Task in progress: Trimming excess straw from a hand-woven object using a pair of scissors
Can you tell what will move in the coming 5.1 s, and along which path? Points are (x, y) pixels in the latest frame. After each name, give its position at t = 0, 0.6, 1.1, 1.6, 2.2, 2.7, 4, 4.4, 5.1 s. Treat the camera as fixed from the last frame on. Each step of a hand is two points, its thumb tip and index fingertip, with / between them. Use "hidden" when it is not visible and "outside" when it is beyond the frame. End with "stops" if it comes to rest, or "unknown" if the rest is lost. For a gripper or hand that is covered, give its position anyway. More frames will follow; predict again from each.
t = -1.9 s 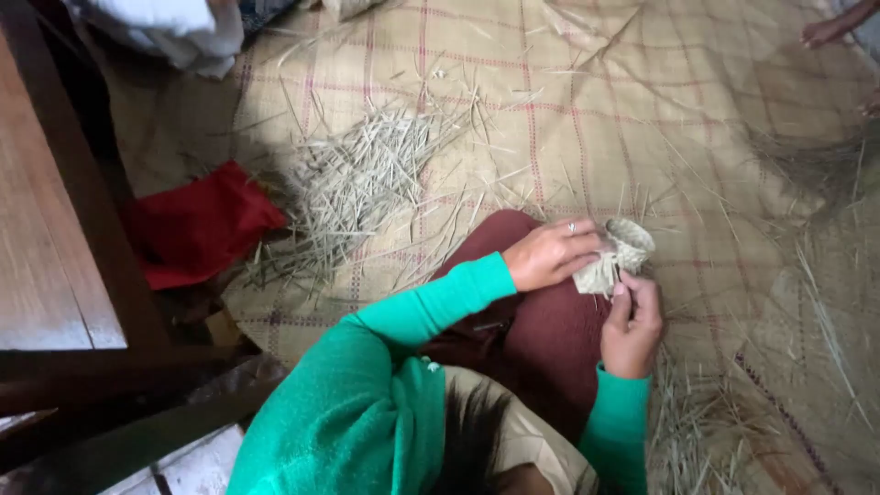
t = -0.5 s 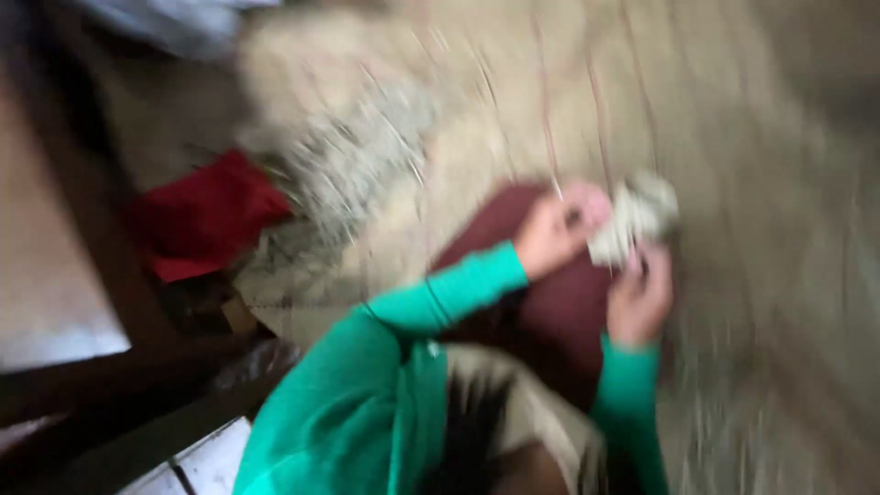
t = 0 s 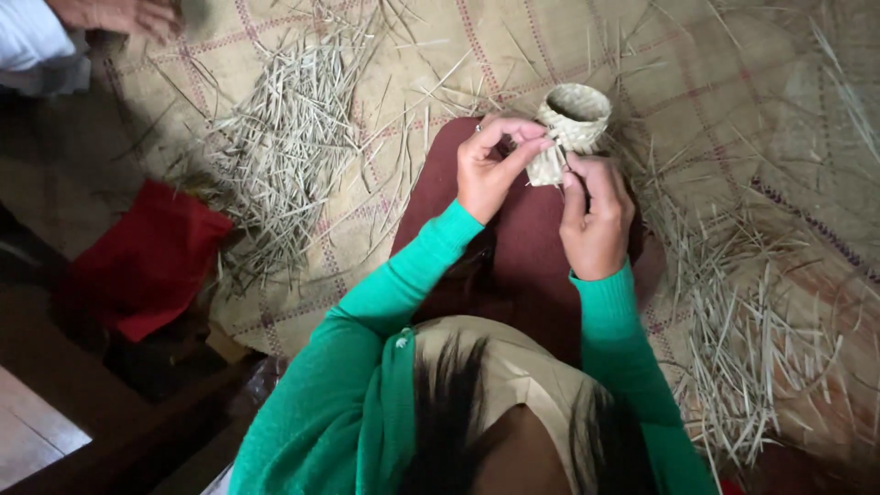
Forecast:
small woven straw basket: (567, 132) (560, 148) (545, 147) (546, 161) (526, 116) (535, 98) (572, 88) (577, 92) (565, 115)
thin black-handled craft tool: (568, 166) (569, 179) (585, 183) (599, 186) (540, 172) (569, 182) (626, 176) stops
left hand: (552, 145)/(542, 130) (555, 161)/(557, 130) (543, 142)/(541, 132) (521, 167)/(526, 170) (512, 145)/(524, 145) (534, 158)/(536, 162) (541, 145)/(544, 159) (556, 162)/(559, 169) (558, 171)/(565, 155)
right hand: (568, 171)/(566, 156) (574, 192)/(566, 172) (598, 201)/(598, 167) (568, 184)/(570, 171) (510, 170)/(524, 154) (543, 155)/(548, 148) (578, 153)/(582, 149) (579, 153)/(586, 149) (579, 161)/(586, 159)

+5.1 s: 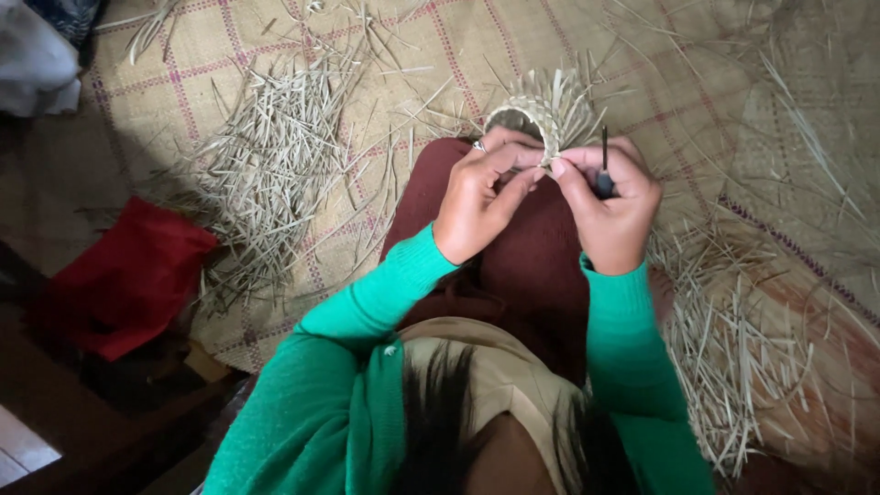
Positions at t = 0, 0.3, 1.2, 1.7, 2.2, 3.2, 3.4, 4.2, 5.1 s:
small woven straw basket: (543, 117) (538, 124) (527, 116) (529, 112) (521, 124) (522, 140) (515, 137) stops
thin black-handled craft tool: (604, 170) (606, 164) (581, 194) (582, 194) (577, 158) (593, 151) (581, 151) (560, 141) (529, 136)
left hand: (538, 169)/(544, 155) (538, 165)/(546, 153) (524, 152)/(530, 142) (531, 158)/(538, 147) (530, 164)/(530, 169) (524, 160)/(536, 156) (522, 157)/(533, 149) stops
right hand: (557, 161)/(563, 159) (553, 163)/(561, 156) (564, 150)/(561, 143) (566, 147)/(555, 152) (546, 160)/(546, 163) (544, 154)/(548, 147) (537, 151)/(538, 142) (541, 143)/(542, 145) (541, 145)/(537, 137)

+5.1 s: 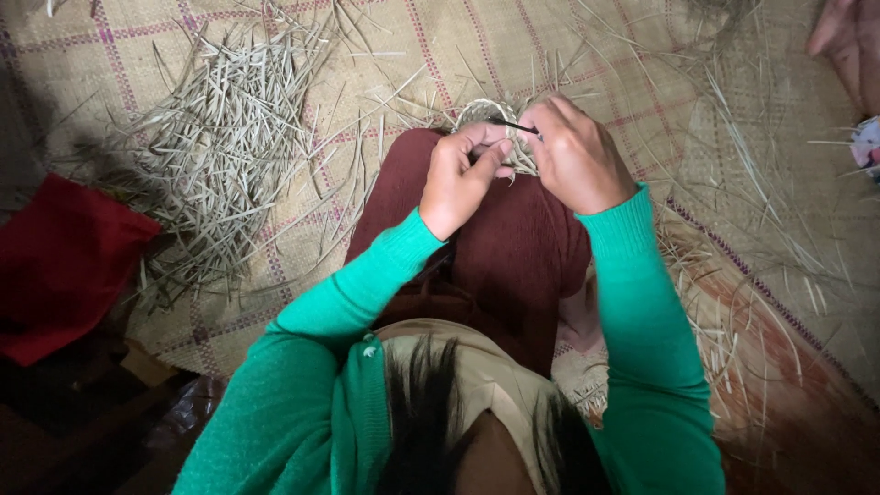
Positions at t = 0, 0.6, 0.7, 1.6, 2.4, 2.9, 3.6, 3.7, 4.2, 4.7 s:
small woven straw basket: (498, 127) (489, 117) (502, 108) (510, 175) (427, 171) (428, 162) (421, 197) (417, 204) (412, 203) (409, 199)
thin black-handled craft tool: (520, 128) (499, 147) (494, 157) hidden hidden hidden (431, 161) (431, 162) stops
left hand: (505, 144)/(513, 137) (496, 142)/(508, 131) (498, 134)/(509, 133) (477, 163)/(488, 167) (414, 173)/(412, 155) (411, 162)/(406, 149) (416, 166)/(427, 154) (414, 171)/(428, 163) stops
right hand: (531, 138)/(529, 130) (517, 130)/(525, 126) (509, 141)/(518, 126) (553, 202)/(508, 167) (454, 188)/(432, 161) (457, 181)/(435, 154) (466, 160)/(439, 157) (461, 157)/(444, 157) (463, 173)/(435, 168) (457, 174)/(432, 164)

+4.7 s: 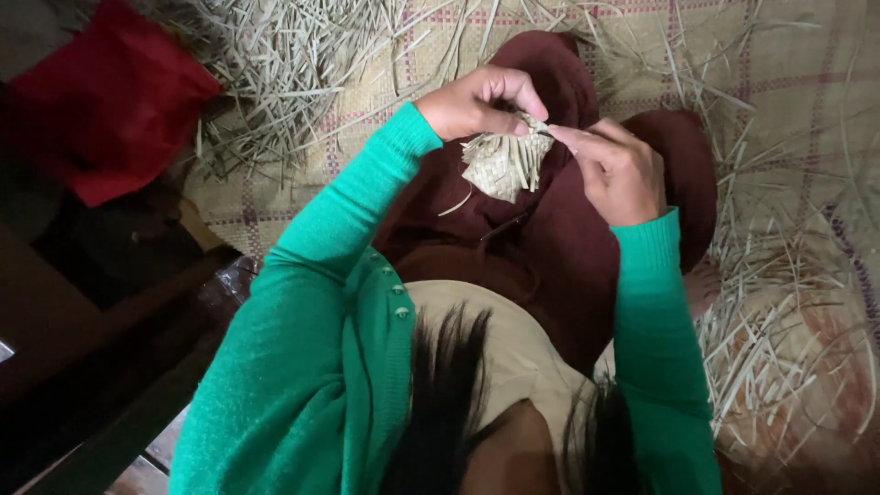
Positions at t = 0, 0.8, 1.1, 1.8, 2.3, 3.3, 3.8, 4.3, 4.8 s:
thin black-handled craft tool: (546, 131) hidden hidden (525, 131) (525, 136) (524, 136) hidden hidden hidden
left hand: (521, 134)/(539, 120) (514, 117)/(533, 112) (517, 109)/(534, 102) (504, 122)/(512, 117) (496, 115)/(508, 114) (509, 114)/(515, 108) (508, 116)/(518, 105) (507, 115)/(515, 107) (508, 118)/(512, 110)
right hand: (580, 150)/(554, 129) (565, 162)/(540, 127) (563, 158)/(539, 120) (543, 158)/(527, 126) (543, 157)/(526, 128) (547, 160)/(522, 118) (549, 166)/(515, 117) stops

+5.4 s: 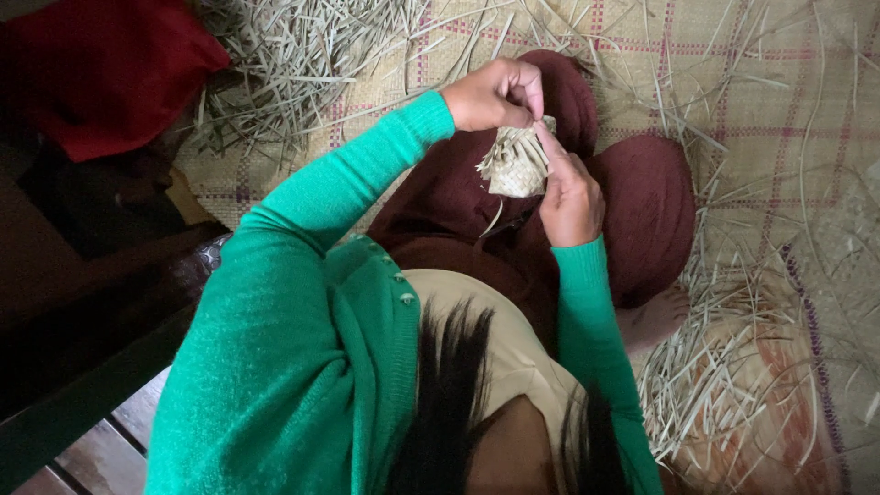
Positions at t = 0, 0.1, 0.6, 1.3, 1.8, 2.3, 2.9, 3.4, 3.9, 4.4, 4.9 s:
small woven straw basket: (517, 159) (516, 160) (517, 158) (518, 166) (518, 169) (520, 172) (523, 171) (534, 144) (529, 168) (518, 152) (513, 138)
thin black-handled craft tool: hidden (544, 148) (549, 152) hidden hidden (550, 160) (571, 168) (589, 175) (574, 168) (558, 161) (544, 155)
left hand: (528, 123)/(534, 118) (528, 125)/(535, 118) (526, 127)/(527, 108) (523, 135)/(538, 119) (529, 137)/(539, 126) (525, 143)/(533, 129) (525, 137)/(548, 120) (523, 125)/(545, 105) (544, 139)/(561, 129) (521, 128)/(508, 140) (518, 106)/(513, 118)
right hand: (558, 183)/(543, 125) (558, 179)/(542, 127) (551, 166)/(556, 147) (560, 171)/(548, 135) (561, 177)/(543, 138) (556, 176)/(548, 144) (578, 184)/(547, 142) (579, 174)/(585, 157) (551, 153)/(552, 146) (524, 153)/(527, 149) (522, 141)/(534, 130)

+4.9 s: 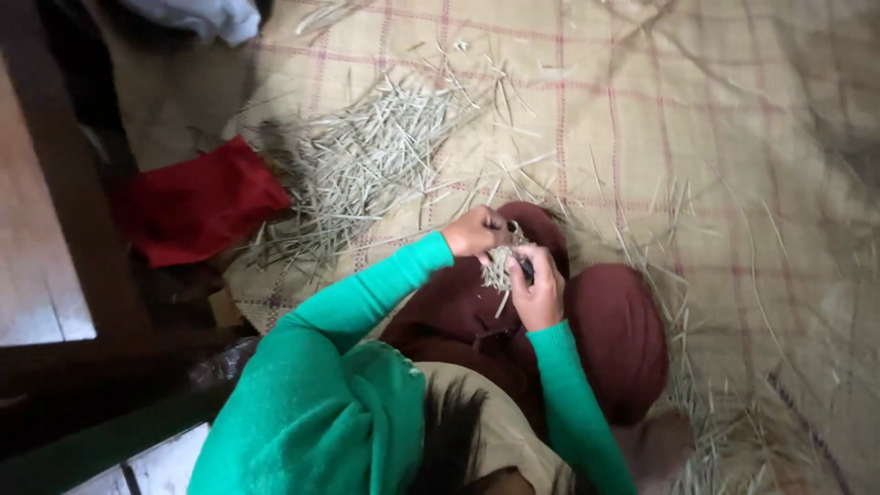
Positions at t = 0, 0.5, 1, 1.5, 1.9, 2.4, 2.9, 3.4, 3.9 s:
small woven straw basket: (503, 260) (503, 264) (509, 260) (510, 262) (509, 266) (506, 270) (510, 268) (517, 268) (526, 261)
left hand: (507, 239)/(505, 248) (508, 244)/(506, 244) (517, 245)/(505, 252) (515, 244)/(500, 254) (514, 247)/(500, 254) (512, 253)/(502, 260) (504, 251)/(507, 256) (508, 248)/(523, 232) (518, 255)/(520, 254)
right hand: (508, 260)/(515, 251) (514, 257)/(513, 250) (535, 277)/(521, 258) (541, 278)/(526, 257) (543, 279)/(527, 260) (523, 274)/(519, 263) (535, 277)/(523, 261) (541, 274)/(536, 260) (543, 266)/(536, 261)

